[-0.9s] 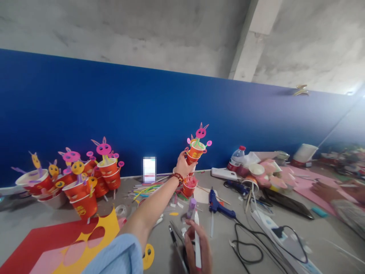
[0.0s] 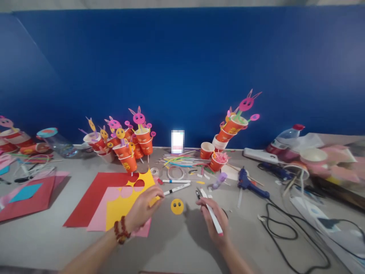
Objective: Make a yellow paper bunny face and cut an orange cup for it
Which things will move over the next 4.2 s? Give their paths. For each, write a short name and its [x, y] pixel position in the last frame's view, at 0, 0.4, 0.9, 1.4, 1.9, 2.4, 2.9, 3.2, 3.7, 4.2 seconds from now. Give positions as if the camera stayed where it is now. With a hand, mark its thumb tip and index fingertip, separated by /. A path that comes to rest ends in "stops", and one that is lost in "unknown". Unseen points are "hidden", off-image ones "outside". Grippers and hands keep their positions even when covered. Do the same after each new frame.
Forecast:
white marker with red end: [212, 215] [204, 217] [195, 207] [195, 211] stops
left hand: [161, 197]/[165, 198] [170, 215]/[174, 205] [175, 232]/[181, 220] stops
right hand: [204, 207]/[200, 200] [196, 211]/[189, 206] [186, 205]/[187, 212] stops

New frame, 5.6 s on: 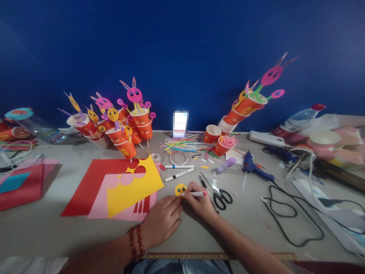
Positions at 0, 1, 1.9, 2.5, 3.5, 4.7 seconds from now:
white marker with red end: [194, 194] [194, 194] [196, 193] [193, 194] [205, 190] [197, 197]
left hand: [181, 219]/[185, 209] [182, 220]/[185, 208] [182, 220]/[185, 207] [182, 219]/[185, 207] [176, 210]/[182, 205] [178, 197]/[177, 189]
right hand: [187, 193]/[189, 197] [187, 192]/[188, 197] [187, 191]/[189, 197] [186, 193]/[187, 197] [195, 185]/[193, 184] [192, 194]/[187, 185]

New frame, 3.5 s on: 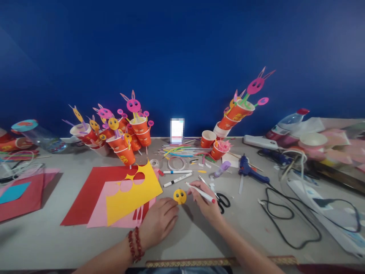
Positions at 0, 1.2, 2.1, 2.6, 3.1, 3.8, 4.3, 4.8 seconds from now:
white marker with red end: [202, 193] [196, 203] [209, 203] [212, 214] [208, 216] [220, 239] [169, 176] [174, 182]
red marker cap: [161, 174] [161, 174] [168, 182] [174, 190] [181, 210] [193, 240] [154, 180] [157, 185]
left hand: [175, 215]/[180, 210] [177, 202]/[176, 194] [162, 173]/[163, 176] [173, 188]/[173, 186] [181, 202]/[179, 199] [190, 235]/[184, 236] [156, 179]/[158, 178] [173, 195]/[172, 187]
right hand: [192, 189]/[190, 188] [190, 198]/[185, 190] [201, 196]/[192, 193] [201, 204]/[196, 206] [196, 206]/[191, 208] [203, 226]/[198, 236] [203, 203]/[197, 195] [205, 211]/[200, 210]

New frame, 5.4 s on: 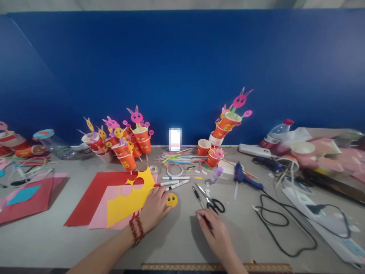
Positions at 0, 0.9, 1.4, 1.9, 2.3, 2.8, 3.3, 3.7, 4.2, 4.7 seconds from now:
yellow sheet with round holes: [131, 198] [132, 197] [129, 197] [127, 202] [129, 200] [128, 200] [125, 198] [125, 200] [122, 202] [122, 202]
pink sheet with ear cutouts: [119, 210] [119, 210] [119, 210] [126, 221] [123, 221] [123, 222] [124, 224] [174, 251] [181, 248] [192, 235]
left hand: [172, 205]/[171, 197] [146, 202]/[146, 185] [139, 197]/[141, 184] [132, 189]/[136, 184] [136, 186]/[140, 182] [137, 182]/[140, 179] [134, 180]/[136, 178] [133, 187]/[136, 185] [168, 266]/[178, 236] [186, 260]/[197, 234]
right hand: [201, 216]/[196, 216] [201, 215]/[197, 215] [186, 220]/[182, 223] [140, 235]/[141, 232] [138, 221]/[137, 221] [136, 226]/[138, 225] [157, 223]/[150, 224] [213, 259]/[205, 255] [211, 251]/[207, 247] [215, 213]/[204, 204]

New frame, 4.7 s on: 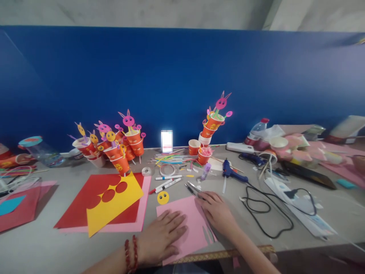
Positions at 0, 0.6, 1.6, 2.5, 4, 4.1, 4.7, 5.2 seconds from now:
small yellow paper ear: [190, 176] [190, 176] hidden [191, 230] stops
left hand: [180, 253]/[190, 227] [176, 248]/[187, 227] [171, 246]/[183, 227] [181, 256]/[189, 235] [187, 259]/[193, 234] stops
right hand: [206, 207]/[196, 200] [194, 179]/[192, 179] [187, 178]/[188, 172] [192, 226]/[188, 224] [193, 220]/[190, 220] [192, 221]/[190, 221] [196, 226]/[191, 226] [196, 223]/[190, 215]

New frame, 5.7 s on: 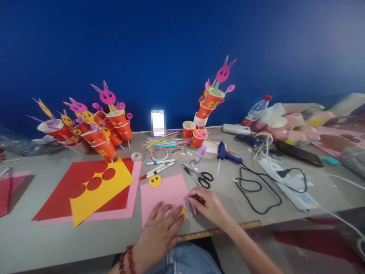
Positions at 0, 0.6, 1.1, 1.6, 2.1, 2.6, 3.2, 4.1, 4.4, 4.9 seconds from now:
black pen: [192, 177] [191, 184] [204, 205] [203, 210] [201, 210] [201, 210] [203, 215] [205, 233] [210, 230] [203, 232]
right hand: [191, 197]/[189, 200] [190, 182]/[183, 181] [198, 201]/[195, 203] [194, 205]/[192, 211] [193, 206]/[190, 210] [192, 206]/[190, 210] [194, 210]/[191, 213] [197, 224]/[194, 230] [200, 222]/[196, 226] [194, 221]/[185, 213]

